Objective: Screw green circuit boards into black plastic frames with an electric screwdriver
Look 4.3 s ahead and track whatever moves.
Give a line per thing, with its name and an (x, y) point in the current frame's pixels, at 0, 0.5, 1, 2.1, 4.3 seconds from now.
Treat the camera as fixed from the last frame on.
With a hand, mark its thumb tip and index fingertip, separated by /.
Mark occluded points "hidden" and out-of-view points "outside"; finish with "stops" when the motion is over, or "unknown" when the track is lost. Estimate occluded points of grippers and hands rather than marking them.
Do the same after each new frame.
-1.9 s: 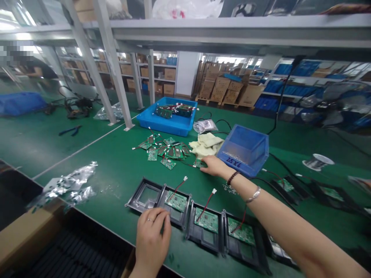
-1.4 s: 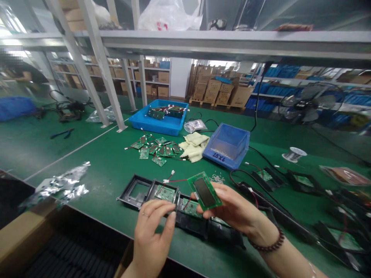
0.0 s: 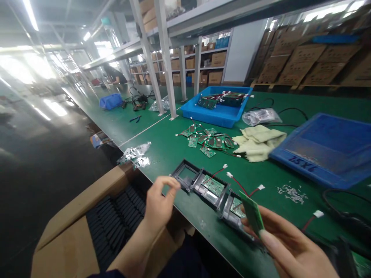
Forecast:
green circuit board with red wire: (252, 215) (214, 209) (193, 175) (180, 173) (191, 165)
black electric screwdriver: (356, 228) (356, 228) (356, 228) hidden outside
left hand: (173, 178)/(171, 185) (175, 169)/(177, 169) (175, 167)/(180, 167) (170, 170)/(170, 163) (194, 156)/(190, 149)
right hand: (253, 230)/(245, 209) (223, 226)/(214, 209) (197, 185)/(192, 178) (185, 177)/(182, 176) outside

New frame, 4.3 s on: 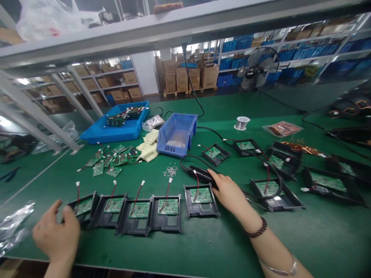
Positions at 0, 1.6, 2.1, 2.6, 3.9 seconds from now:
black electric screwdriver: (204, 177) hidden hidden (239, 204) (225, 184)
black plastic frame with circuit board: (201, 200) (201, 200) (201, 200) (204, 213) (207, 215)
left hand: (74, 199)/(71, 192) (194, 212)/(199, 206) (203, 227)/(200, 202) (196, 223)/(203, 226) (200, 211)/(201, 208)

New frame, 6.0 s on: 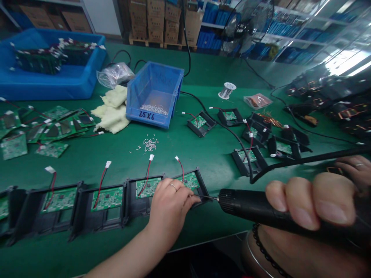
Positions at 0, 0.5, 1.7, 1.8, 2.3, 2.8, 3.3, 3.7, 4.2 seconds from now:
black electric screwdriver: (293, 212) (294, 212) (285, 186) (284, 184) (271, 179) (271, 179) (271, 183) (288, 157) (187, 100)
black plastic frame with circuit board: (191, 187) (191, 187) (191, 187) (192, 187) (191, 188) (191, 188) (191, 188) (191, 189) (188, 194)
left hand: (198, 192)/(193, 199) (203, 198)/(195, 198) (185, 187)/(187, 184) stops

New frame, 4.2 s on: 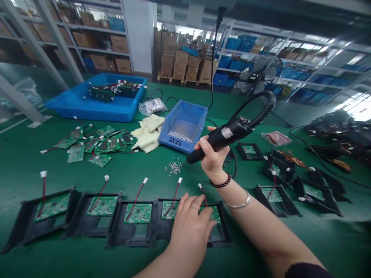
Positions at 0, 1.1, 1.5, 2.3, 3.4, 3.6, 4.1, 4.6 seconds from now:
black electric screwdriver: (221, 137) (345, 238) (333, 235) (326, 258) (290, 230) (283, 157) (234, 149) (332, 268)
left hand: (210, 218)/(212, 212) (206, 206)/(210, 207) (206, 207)/(211, 209) (220, 248)/(220, 246) (217, 246)/(217, 241) (218, 245)/(216, 244) (222, 245)/(222, 246) (205, 228)/(204, 224)

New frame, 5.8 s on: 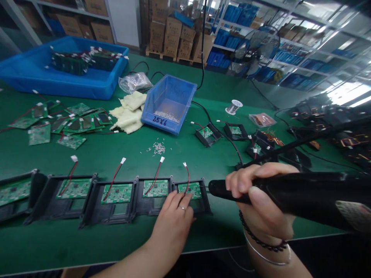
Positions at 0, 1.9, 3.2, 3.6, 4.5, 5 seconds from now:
black electric screwdriver: (287, 193) (248, 153) hidden (188, 150) hidden (290, 232)
black plastic frame with circuit board: (191, 197) hidden hidden (273, 183) stops
black plastic frame with circuit board: (153, 195) (166, 200) (166, 203) (164, 203) (164, 206) (171, 198)
left hand: (192, 214)/(192, 212) (189, 221)/(190, 212) (159, 200)/(164, 200) (173, 227)/(181, 227) (164, 209)/(166, 212) (166, 197)/(169, 192)
right hand: (250, 187)/(263, 177) (216, 139)/(225, 126) unknown

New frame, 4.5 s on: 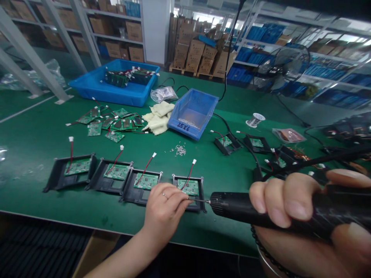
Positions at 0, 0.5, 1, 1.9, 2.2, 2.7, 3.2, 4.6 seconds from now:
black electric screwdriver: (287, 210) (301, 200) (279, 185) (275, 119) (228, 123) (274, 155) (271, 136) (259, 192)
left hand: (189, 195)/(190, 199) (186, 193)/(189, 187) (186, 189)/(189, 187) (185, 188)/(188, 187) (188, 188)/(189, 188) (183, 176)/(182, 174) (186, 186)/(188, 174) (179, 185)/(181, 186)
right hand: (351, 229)/(339, 180) (276, 197)/(294, 172) (243, 181)/(257, 163) (234, 121)/(247, 110) (207, 123)/(214, 118) (309, 144)/(314, 116) (236, 136)/(243, 124) (307, 201)/(307, 152)

